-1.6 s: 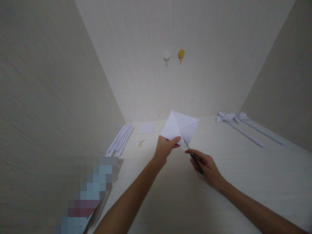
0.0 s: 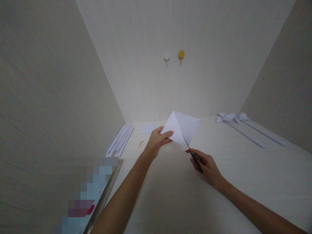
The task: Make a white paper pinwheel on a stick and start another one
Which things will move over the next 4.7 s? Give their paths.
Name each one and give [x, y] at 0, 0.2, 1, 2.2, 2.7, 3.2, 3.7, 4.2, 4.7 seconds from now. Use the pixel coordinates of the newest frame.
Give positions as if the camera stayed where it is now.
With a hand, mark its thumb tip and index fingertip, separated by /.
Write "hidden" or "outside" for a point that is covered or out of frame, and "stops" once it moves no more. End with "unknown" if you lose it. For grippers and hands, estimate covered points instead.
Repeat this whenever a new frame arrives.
creased white paper square: [181, 128] [174, 134] [162, 118] [171, 122] stops
left hand: [174, 132]/[173, 130] [166, 132]/[166, 133] [164, 126]/[161, 128] [174, 131]/[174, 130] [175, 131]/[174, 135] stops

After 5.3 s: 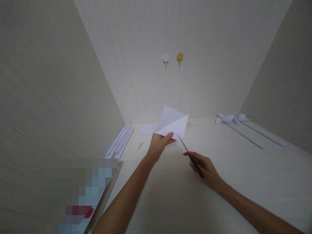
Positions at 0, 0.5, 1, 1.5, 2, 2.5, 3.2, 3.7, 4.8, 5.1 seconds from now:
left hand: [175, 133]/[174, 137] [175, 133]/[173, 137] [175, 133]/[173, 136] [174, 133]/[173, 135] [173, 131]/[172, 131] [173, 132]/[173, 132] [176, 133]/[175, 131] stops

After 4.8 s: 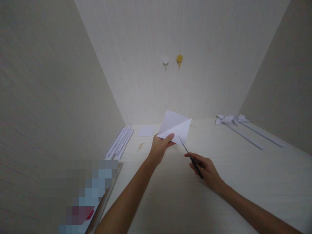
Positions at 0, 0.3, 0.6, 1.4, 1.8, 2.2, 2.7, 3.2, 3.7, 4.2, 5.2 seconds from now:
creased white paper square: [175, 127] [176, 128] [178, 130] [177, 130] [179, 131] [179, 131] [179, 130] [179, 131] [179, 131] [179, 131] [170, 141]
left hand: [175, 134]/[174, 129] [176, 135]/[175, 130] [177, 137]/[177, 131] [177, 137]/[176, 131] [179, 137]/[178, 133] [179, 138]/[178, 133] [179, 138]/[178, 133] [179, 138]/[178, 133] [179, 138]/[178, 133] [179, 138]/[178, 133] [166, 138]/[162, 143]
right hand: [190, 162]/[184, 157] [190, 162]/[184, 157] [189, 162]/[184, 157] [190, 162]/[184, 157] [189, 162]/[184, 157] [190, 161]/[184, 157] [189, 161]/[184, 157] [190, 162]/[185, 156] [190, 161]/[184, 156] [190, 161]/[184, 157] [186, 168]/[180, 162]

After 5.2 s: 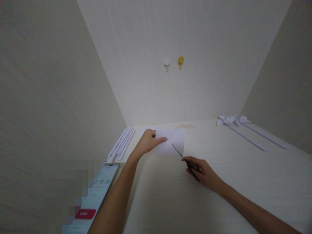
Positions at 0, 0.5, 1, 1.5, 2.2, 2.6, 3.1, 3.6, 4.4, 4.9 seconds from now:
creased white paper square: [170, 142] [165, 129] [173, 128] [171, 130] [167, 128] [168, 128] stops
black-handled scissors: [186, 162] [191, 157] [188, 159] [189, 156] [187, 159] stops
left hand: [167, 139]/[163, 143] [160, 129]/[158, 135] [175, 136]/[171, 134] [175, 138]/[173, 139] [171, 135]/[168, 133] [173, 136]/[169, 134] [173, 136]/[170, 134] [174, 137]/[170, 133] [174, 137]/[170, 135] [173, 137]/[174, 136]
right hand: [186, 169]/[181, 162] [191, 163]/[185, 156] [190, 164]/[182, 157] [189, 160]/[183, 155] [188, 162]/[179, 157] stops

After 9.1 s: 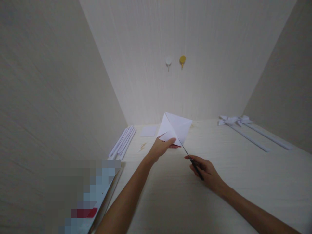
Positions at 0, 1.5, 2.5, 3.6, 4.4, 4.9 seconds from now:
creased white paper square: [175, 129] [176, 131] [179, 133] stops
left hand: [177, 139]/[177, 137] [179, 142]/[180, 139] [181, 145]/[182, 142] stops

